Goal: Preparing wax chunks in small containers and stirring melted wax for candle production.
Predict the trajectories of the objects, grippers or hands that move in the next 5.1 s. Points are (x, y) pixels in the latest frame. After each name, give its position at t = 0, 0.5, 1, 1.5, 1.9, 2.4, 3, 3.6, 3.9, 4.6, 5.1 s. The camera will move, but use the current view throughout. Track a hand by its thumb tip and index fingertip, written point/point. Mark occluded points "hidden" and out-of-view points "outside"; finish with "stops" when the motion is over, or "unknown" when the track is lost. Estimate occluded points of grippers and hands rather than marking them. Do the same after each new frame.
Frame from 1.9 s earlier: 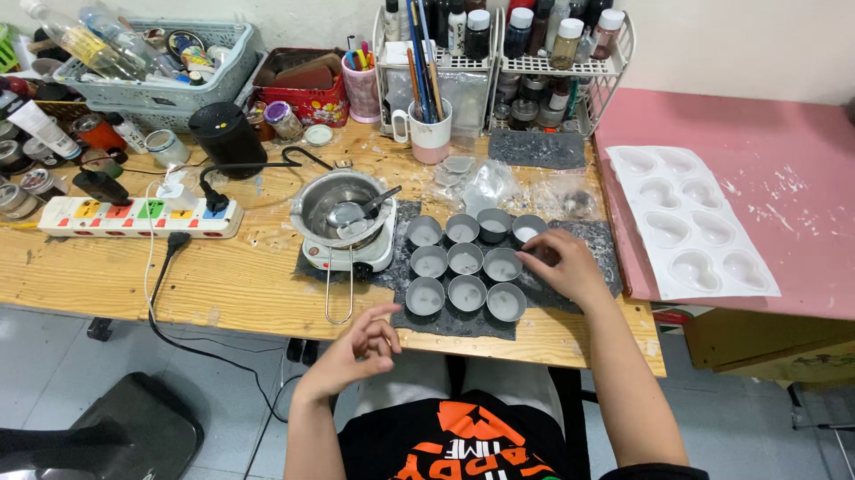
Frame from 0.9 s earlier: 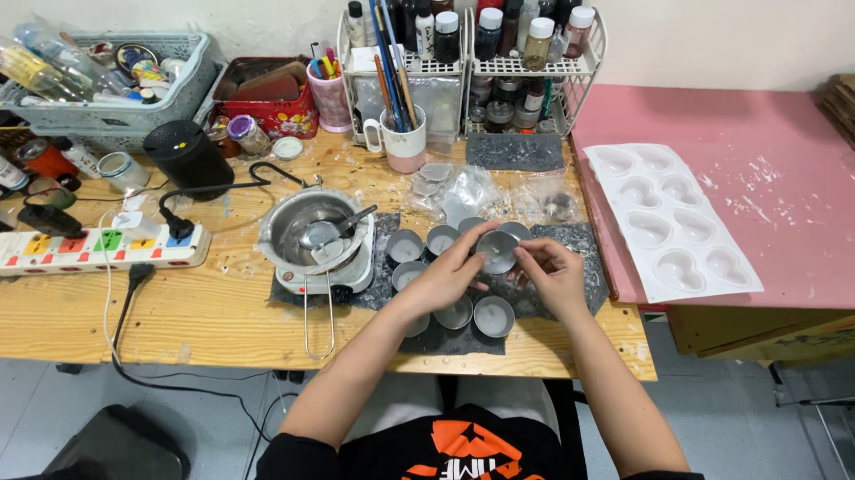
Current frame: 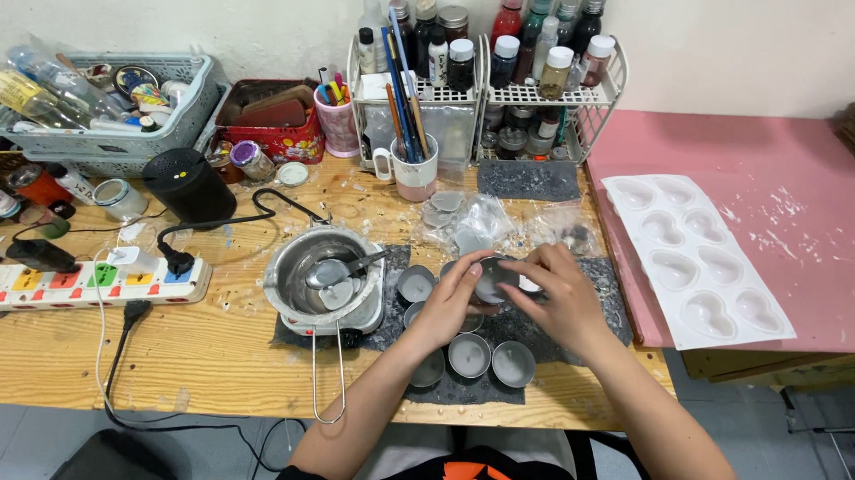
small round metal tin with wax: (493, 280) (494, 279) (502, 309) stops
metal spoon: (343, 268) (343, 268) (343, 268) (343, 268) (340, 264) (343, 252) (344, 262) (350, 277) (338, 267) (348, 272) (341, 291)
left hand: (477, 268)/(494, 256) (479, 270)/(493, 253) (484, 297)/(482, 289) (343, 344)/(383, 337) (341, 343)/(360, 348) (345, 346)/(367, 358) (338, 346)/(359, 359) (339, 347)/(360, 360) (338, 348)/(357, 360) (335, 345)/(357, 356) (334, 344)/(361, 352)
right hand: (505, 289)/(503, 266) (498, 283)/(502, 270) (510, 313)/(513, 304) (476, 280)/(479, 265) (370, 270)/(361, 254) (367, 262)/(357, 253) (372, 283)/(358, 272) (367, 296)/(350, 286) (368, 294)/(342, 280) (375, 290)/(359, 281) (367, 306)/(351, 296)

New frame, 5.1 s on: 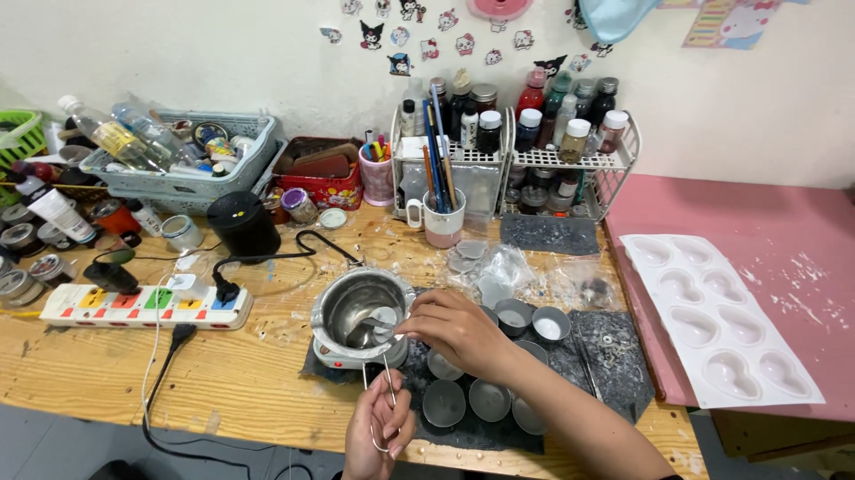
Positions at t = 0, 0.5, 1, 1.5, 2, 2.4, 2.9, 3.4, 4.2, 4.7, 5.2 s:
metal spoon: (382, 328) (387, 300) (378, 321) (380, 312) (376, 309) (375, 325) (388, 315) (390, 327) (380, 324) (378, 311) (368, 316)
left hand: (373, 377)/(398, 387) (375, 379)/(399, 386) (362, 375)/(385, 387) (368, 374)/(391, 387) (372, 378)/(397, 386) (379, 376)/(404, 386) (385, 374)/(412, 388) (384, 375)/(413, 390) (379, 374)/(410, 385) (384, 367)/(411, 374) (380, 367)/(408, 376)
right hand: (411, 340)/(398, 329) (423, 322)/(407, 307) (409, 329)/(395, 312) (416, 323)/(404, 309) (411, 308)/(401, 301) (415, 326)/(406, 324) (410, 318)/(407, 313) (435, 285)/(423, 292) (409, 341)/(401, 330) (384, 321)/(381, 313) (388, 340)/(377, 329)

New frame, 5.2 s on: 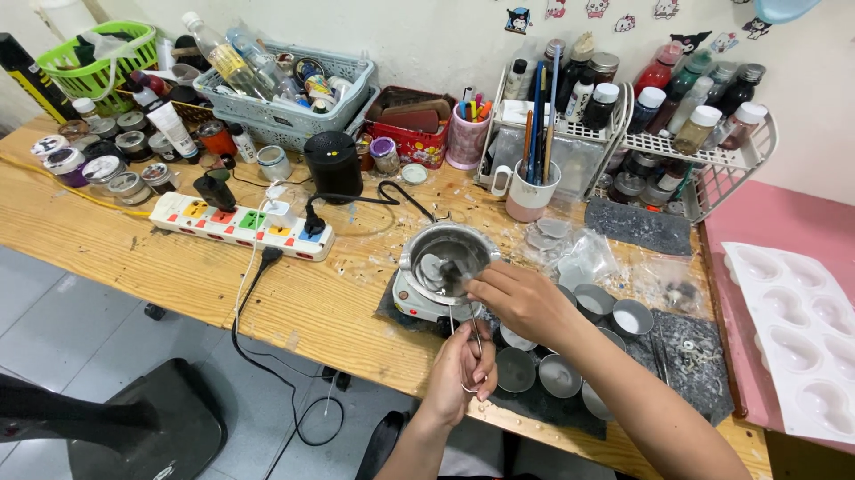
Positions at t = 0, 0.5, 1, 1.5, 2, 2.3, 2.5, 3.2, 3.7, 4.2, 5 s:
metal spoon: (456, 273) (461, 271) (464, 261) (456, 271) (465, 274) (463, 261) (454, 257) (452, 239) (468, 260) (471, 250) (453, 251)
left hand: (460, 324)/(486, 338) (458, 323)/(482, 339) (456, 326)/(481, 340) (455, 326)/(481, 340) (460, 325)/(486, 342) (444, 318)/(482, 338) (444, 317)/(474, 341) (437, 310)/(462, 334) (440, 311)/(470, 332) (445, 314)/(477, 332) (357, 267)/(365, 259)
right hand: (479, 299)/(471, 286) (486, 286)/(481, 274) (486, 270)/(475, 263) (474, 269)/(464, 263) (476, 260)/(471, 258) (476, 245)/(486, 245) (449, 235)/(457, 232) (492, 250)/(467, 244) (494, 276)/(486, 263) (479, 242)/(489, 238) (473, 232)/(480, 232)

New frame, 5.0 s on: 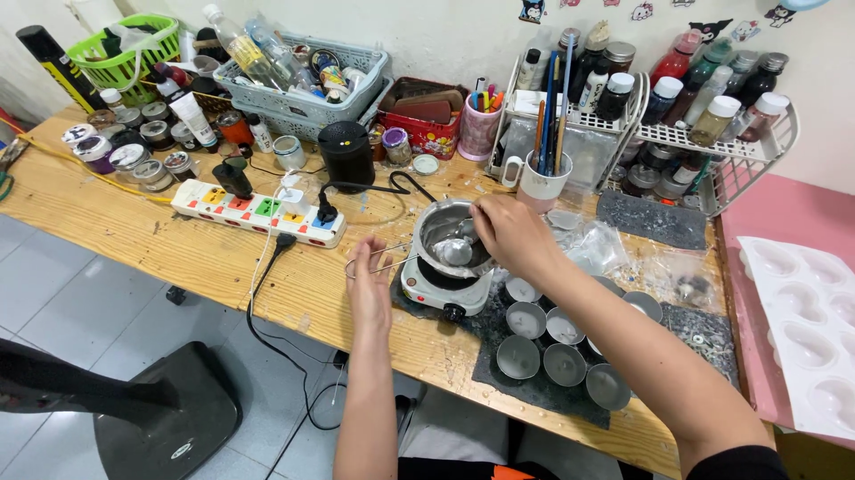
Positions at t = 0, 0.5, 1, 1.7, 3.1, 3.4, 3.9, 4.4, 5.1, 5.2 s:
metal spoon: (453, 231) (443, 224) (456, 220) (442, 231) (477, 234) (470, 230) (477, 260) (495, 262) (488, 228) (484, 231)
left hand: (361, 246)/(369, 239) (351, 223)/(368, 235) (348, 226)/(366, 239) (351, 243)/(373, 254) (452, 289)/(463, 318) (469, 293)/(485, 321) (473, 296)/(493, 323) (481, 306)/(497, 334) stops
right hand: (473, 212)/(480, 212) (446, 212)/(453, 209) (473, 212)/(476, 209) (463, 219)/(459, 216) (515, 240)/(495, 229) (514, 247)/(484, 235) (496, 246)/(500, 243) (519, 231)/(519, 239) (519, 244)/(514, 234) (519, 246)/(514, 238)

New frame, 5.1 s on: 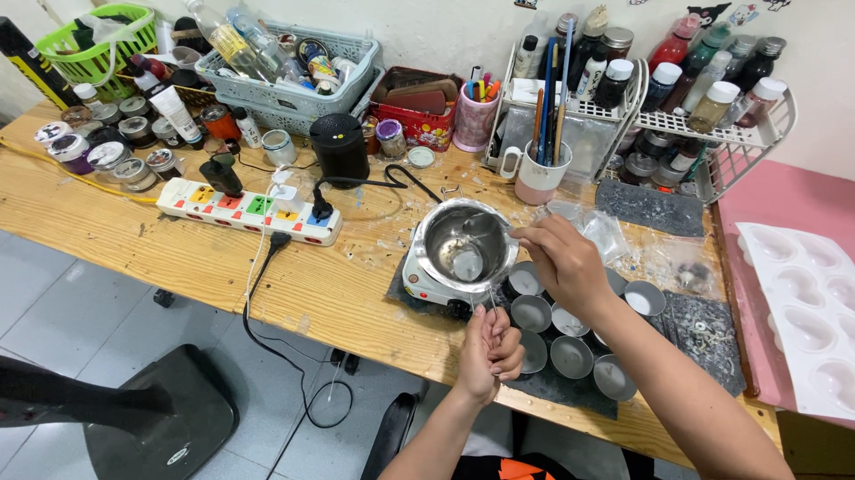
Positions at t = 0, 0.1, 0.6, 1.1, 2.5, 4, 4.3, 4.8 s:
metal spoon: (489, 227) (486, 231) (491, 249) (473, 233) (479, 253) stops
clear plastic bag: (604, 237) (604, 237) (604, 237) (604, 237) (596, 242) (632, 245) (649, 268) (626, 266)
flat gray wax piece: hidden hidden hidden (592, 255) (587, 258) (621, 250) (625, 265) (632, 292)
left hand: (477, 304)/(495, 333) (476, 304)/(493, 333) (468, 301)/(480, 331) (455, 295)/(463, 321) (482, 356)/(499, 352) (627, 336)/(612, 294) (652, 279)/(656, 238) (606, 247)/(600, 247)
right hand: (522, 243)/(517, 233) (522, 245)/(517, 237) (508, 253)/(512, 248) (502, 249)/(496, 234) (593, 259)/(627, 228) (688, 242)/(689, 241) (680, 272)/(681, 269) (645, 301)/(639, 290)

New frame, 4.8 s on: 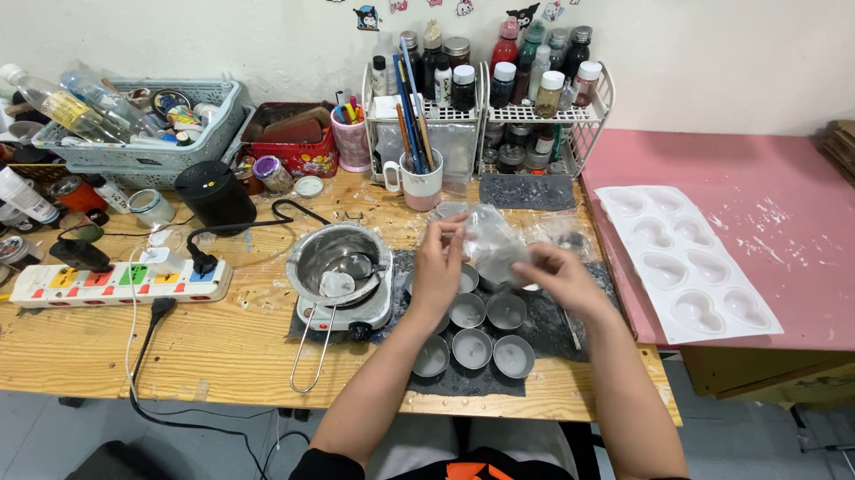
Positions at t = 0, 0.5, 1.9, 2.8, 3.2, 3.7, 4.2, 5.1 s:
clear plastic bag: (493, 244) (521, 241) (561, 221) (550, 230) (551, 229) (552, 234) (544, 234) (547, 224)
flat gray wax piece: (498, 267) (526, 252) (487, 227) hidden hidden (573, 194) (543, 229) (516, 265)
left hand: (466, 231)/(463, 232) (492, 256)/(492, 245) (473, 230)/(476, 226) (536, 245)/(539, 242) (525, 250)/(524, 244) (529, 254)/(528, 243) (542, 210)/(541, 205) (516, 285)/(519, 267)
right hand: (517, 271)/(513, 262) (544, 241)/(543, 233) (607, 212)/(601, 210) (569, 217)/(576, 203) (556, 249)/(566, 237) (583, 214)/(586, 206) (561, 207)/(562, 212) (530, 250)/(516, 271)

